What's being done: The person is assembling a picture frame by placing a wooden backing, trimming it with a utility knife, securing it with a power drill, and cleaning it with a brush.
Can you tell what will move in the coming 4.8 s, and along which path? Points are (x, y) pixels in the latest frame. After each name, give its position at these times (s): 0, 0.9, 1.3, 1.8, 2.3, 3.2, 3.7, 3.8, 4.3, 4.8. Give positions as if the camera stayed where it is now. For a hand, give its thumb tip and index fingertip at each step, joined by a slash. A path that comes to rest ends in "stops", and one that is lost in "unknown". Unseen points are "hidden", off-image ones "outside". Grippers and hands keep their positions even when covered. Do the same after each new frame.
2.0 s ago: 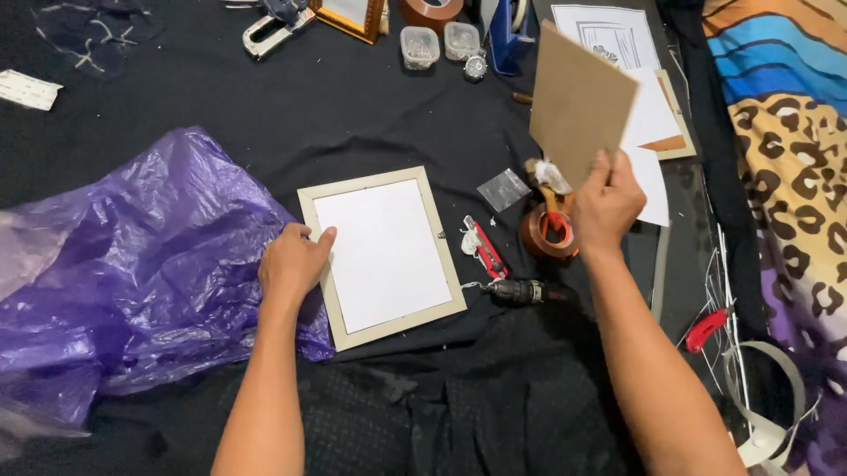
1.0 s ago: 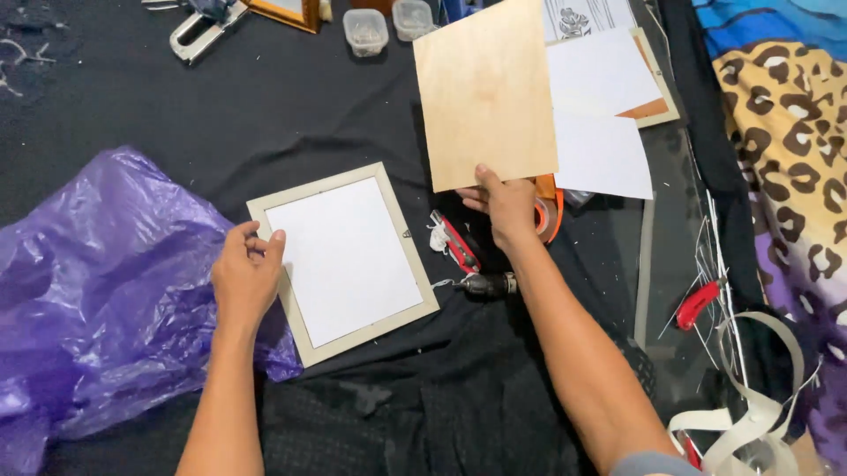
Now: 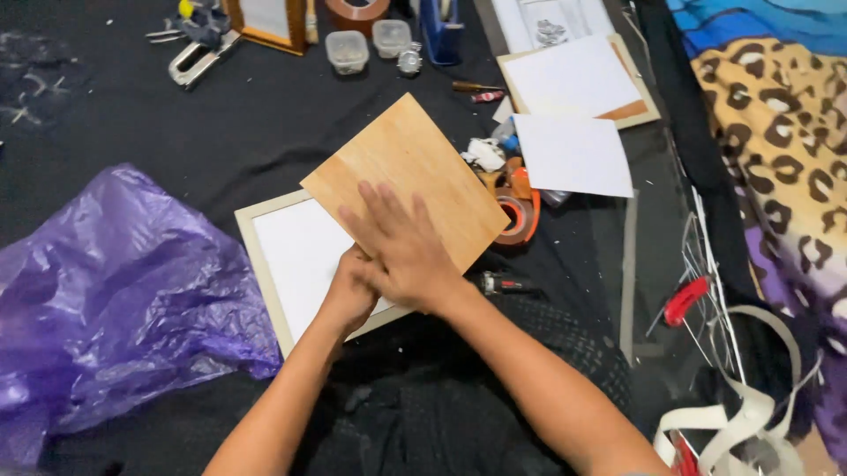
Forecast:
plywood backing board: (405, 192) (339, 174) (378, 177) (359, 241) (356, 253) (340, 240) stops
left hand: (392, 263)/(395, 246) (390, 228)/(339, 191) (288, 259)/(268, 240) (284, 270)/(276, 273) (290, 268)/(277, 275) (304, 277)/(285, 251) (309, 304)/(269, 273) (310, 304)/(274, 280) (302, 300)/(306, 302) (295, 307)/(298, 313)
right hand: (347, 273)/(343, 209) (396, 258)/(377, 211) (449, 197)/(444, 176) (415, 242)/(411, 231) (411, 254)/(414, 239) (383, 283)/(399, 235) (377, 293)/(388, 244) (375, 286)/(389, 241) (379, 294)/(390, 240) (377, 295)/(390, 241)

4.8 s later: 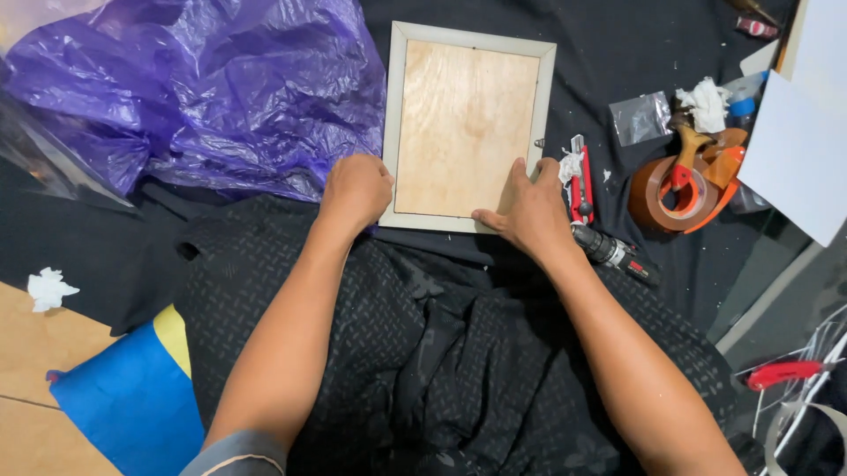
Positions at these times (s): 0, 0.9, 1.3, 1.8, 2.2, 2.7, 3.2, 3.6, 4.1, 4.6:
plywood backing board: (466, 131) (479, 107) (475, 110) (473, 116) (470, 116) (473, 131) (478, 132) stops
red utility knife: (581, 181) (581, 181) (581, 181) (581, 181) (581, 181) (581, 181) (581, 181) (581, 181) (585, 184) (679, 153)
left hand: (387, 178)/(384, 185) (388, 171)/(373, 159) (392, 176)/(378, 162) (386, 137)/(377, 130) (391, 76)/(383, 75) (392, 63)/(391, 71) (409, 66)/(388, 68) (412, 66)/(385, 57) (477, 181)/(481, 122) (455, 224)/(455, 186)
right hand: (477, 215)/(521, 163) (425, 206)/(461, 146) (424, 208)/(458, 146) (413, 212)/(456, 150) (408, 214)/(456, 150) (406, 219)/(456, 145) (406, 217)/(457, 150) (433, 196)/(458, 151) (598, 182)/(602, 185) (666, 195)/(687, 166)

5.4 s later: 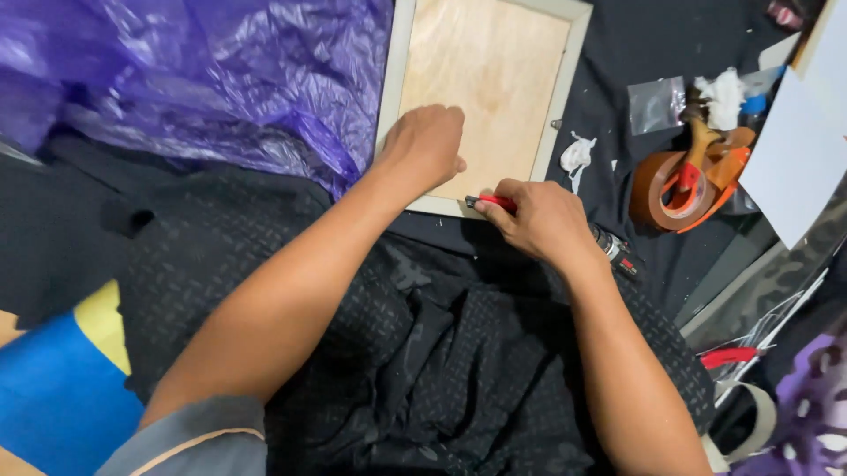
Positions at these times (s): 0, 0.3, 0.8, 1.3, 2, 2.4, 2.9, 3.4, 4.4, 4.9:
red utility knife: (494, 202) (483, 209) (483, 198) (480, 207) (473, 198) (534, 92) (518, 27) (512, 26) (496, 29) (540, 197)
left hand: (456, 162)/(448, 134) (452, 159)/(447, 142) (447, 160)/(441, 142) (441, 157)/(446, 143) (470, 137)/(464, 99) (473, 152)/(464, 68) (473, 153)/(466, 71) (474, 149)/(466, 67) (475, 149)/(468, 65) (491, 178)/(501, 104)
right hand: (486, 205)/(499, 205) (471, 212)/(485, 215) (475, 197)/(485, 202) (471, 208)/(481, 209) (466, 195)/(475, 197) (529, 105)/(529, 73) (517, 42)/(508, 14) (510, 38)/(508, 10) (499, 58)/(495, 21) (544, 178)/(554, 153)

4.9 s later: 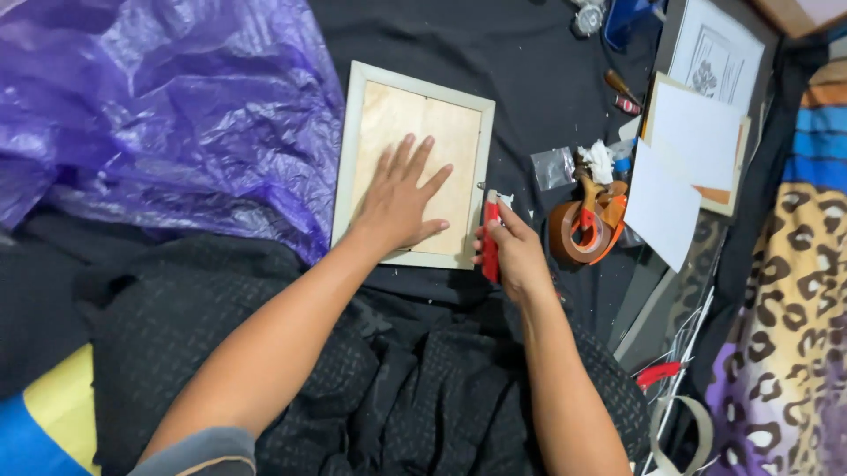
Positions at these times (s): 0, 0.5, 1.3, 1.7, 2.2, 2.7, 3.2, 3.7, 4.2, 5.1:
red utility knife: (491, 238) (500, 214) (497, 172) (485, 160) (479, 157) (399, 161) (386, 149) (401, 150) (366, 265) (368, 268)
left hand: (447, 227)/(447, 166) (443, 209)/(440, 155) (433, 208)/(415, 144) (432, 210)/(415, 146) (383, 142)/(347, 131) (372, 160)/(344, 158) (369, 155)/(343, 154) (369, 165)/(343, 152) (369, 183)/(343, 159) (372, 184)/(342, 157)
right hand: (492, 222)/(497, 201) (503, 205)/(505, 186) (498, 175)/(501, 155) (478, 178)/(487, 154) (466, 177)/(484, 145) (392, 133)/(394, 150) (376, 121)/(381, 140) (401, 121)/(403, 142) (359, 244)/(367, 260) (365, 240)/(368, 263)

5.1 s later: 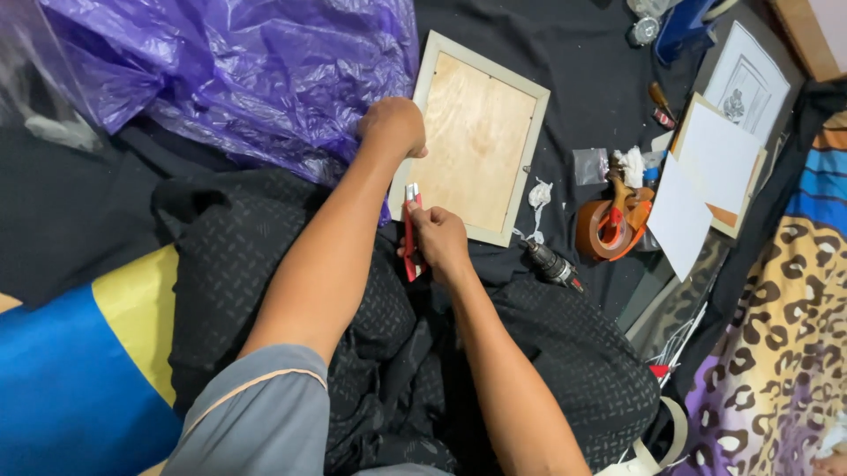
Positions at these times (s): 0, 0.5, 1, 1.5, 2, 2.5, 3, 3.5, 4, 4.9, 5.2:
plywood backing board: (468, 144) (468, 144) (468, 144) (468, 144) (468, 144) (468, 144) (468, 144) (468, 144) (468, 144) (464, 143) (485, 135)
beige picture frame: (468, 144) (468, 144) (468, 144) (468, 144) (468, 144) (468, 144) (468, 144) (468, 144) (468, 144) (464, 143) (485, 135)
red utility knife: (412, 231) (520, 218) (601, 161) (588, 180) (566, 183) (565, 184) (573, 167) (565, 174) (565, 171) (690, 227) (690, 227)
left hand: (423, 154)/(396, 124) (471, 187)/(474, 113) (475, 205)/(484, 130) (474, 204)/(480, 132) (474, 203)/(476, 132) (473, 204)/(480, 133) (474, 203)/(479, 131) (473, 202)/(478, 130) (472, 202)/(478, 131) (427, 149)/(387, 114) (453, 112)/(404, 105)
right hand: (413, 204)/(412, 226) (481, 231)/(487, 233) (539, 211)/(547, 211) (498, 230)/(508, 236) (492, 235)/(499, 233) (503, 229)/(514, 221) (519, 213)/(524, 221) (510, 216)/(519, 225) (512, 216)/(517, 224) (510, 194)/(514, 190) (513, 181)/(519, 185)

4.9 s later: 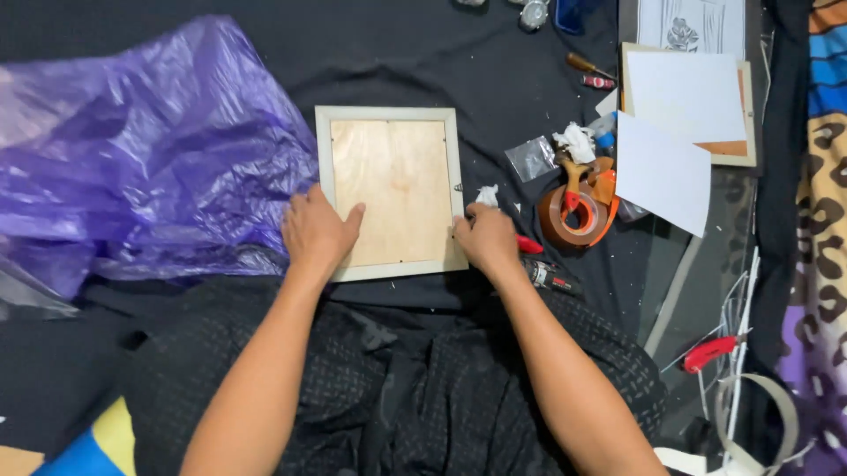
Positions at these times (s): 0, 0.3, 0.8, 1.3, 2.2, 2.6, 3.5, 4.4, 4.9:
plywood backing board: (392, 192) (397, 181) (569, 137) outside (842, 137) (837, 131) (779, 199) (433, 141) (362, 203)
beige picture frame: (392, 192) (397, 181) (572, 138) outside outside (844, 132) (796, 211) (440, 137) (362, 201)
left hand: (361, 210)/(318, 191) (358, 173)/(322, 181) (421, 180)/(383, 120) (409, 199)/(386, 150) (406, 212)/(389, 173) (407, 212)/(390, 175) outside (329, 154)/(343, 176) (307, 142)/(276, 132)
right hand: (460, 221)/(469, 214) (446, 211)/(464, 210) (542, 203)/(574, 200) (736, 182)/(772, 200) (746, 183)/(793, 196) (731, 180)/(781, 197) (687, 219)/(711, 199) (465, 267)/(454, 273) (443, 236)/(437, 234)

